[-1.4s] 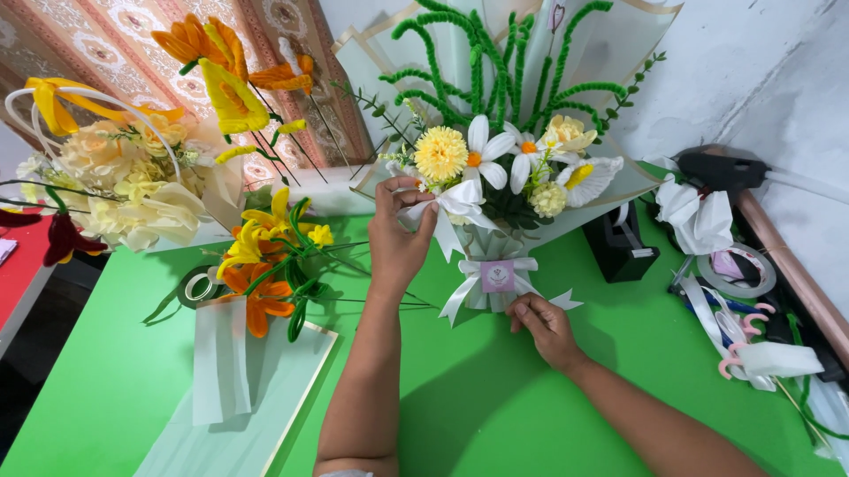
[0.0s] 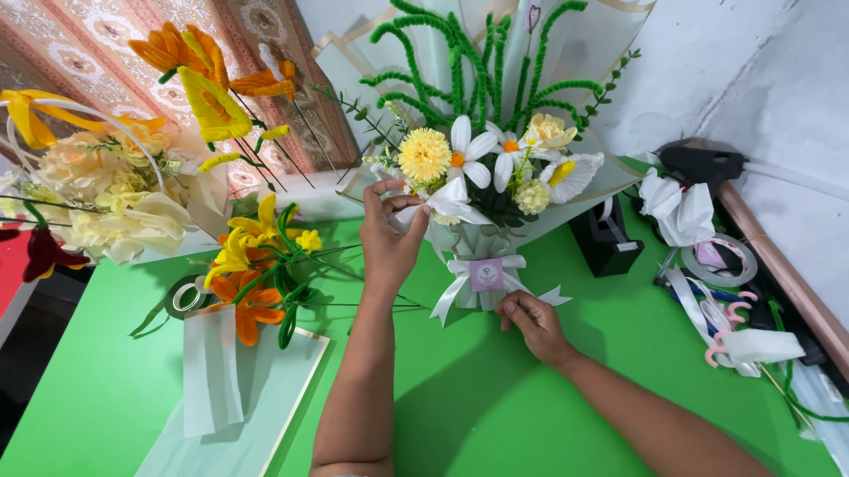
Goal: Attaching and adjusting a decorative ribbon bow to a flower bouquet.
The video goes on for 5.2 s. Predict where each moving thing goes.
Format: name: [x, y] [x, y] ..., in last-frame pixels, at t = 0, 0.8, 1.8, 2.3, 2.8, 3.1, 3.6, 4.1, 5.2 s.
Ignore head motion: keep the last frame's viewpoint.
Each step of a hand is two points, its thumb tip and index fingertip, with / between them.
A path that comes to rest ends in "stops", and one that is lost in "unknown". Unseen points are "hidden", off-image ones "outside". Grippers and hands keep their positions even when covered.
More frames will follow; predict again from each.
white satin ribbon bow: [435, 205] [416, 218] [435, 217] [469, 211] [466, 203] [462, 206] [432, 224] [431, 206] [432, 211]
left hand: [423, 208]/[398, 184] [402, 219]/[376, 190] [422, 218]/[392, 187] [458, 212]/[403, 174] [453, 204]/[401, 167] [446, 204]/[395, 166] [420, 220]/[387, 182] [419, 198]/[379, 175] [420, 203]/[375, 178]
right hand: [508, 303]/[497, 312] [509, 304]/[498, 310] [508, 303]/[497, 311] [507, 301]/[497, 313] [508, 301]/[497, 313] [508, 303]/[498, 314] [510, 302]/[500, 311] [509, 302]/[499, 310] [653, 232]/[641, 235]

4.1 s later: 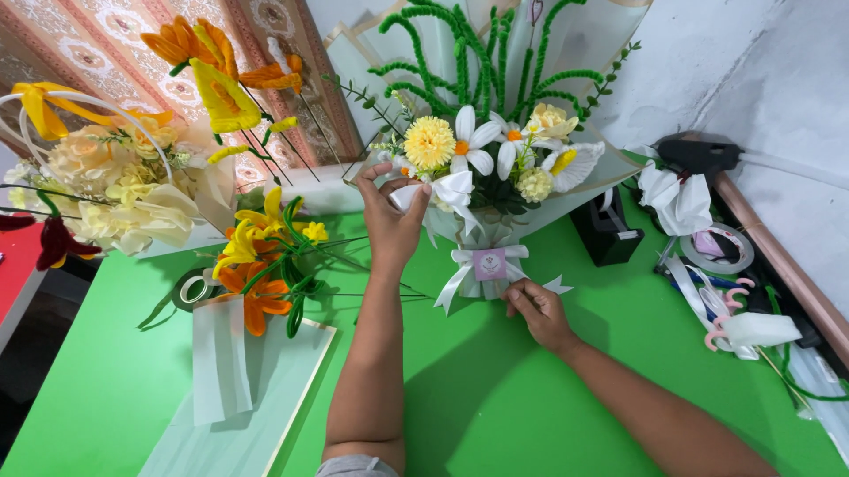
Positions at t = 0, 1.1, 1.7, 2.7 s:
right hand: [512, 290]/[502, 298] [652, 220]/[640, 224] [627, 228]/[628, 227] [628, 241]/[641, 233]

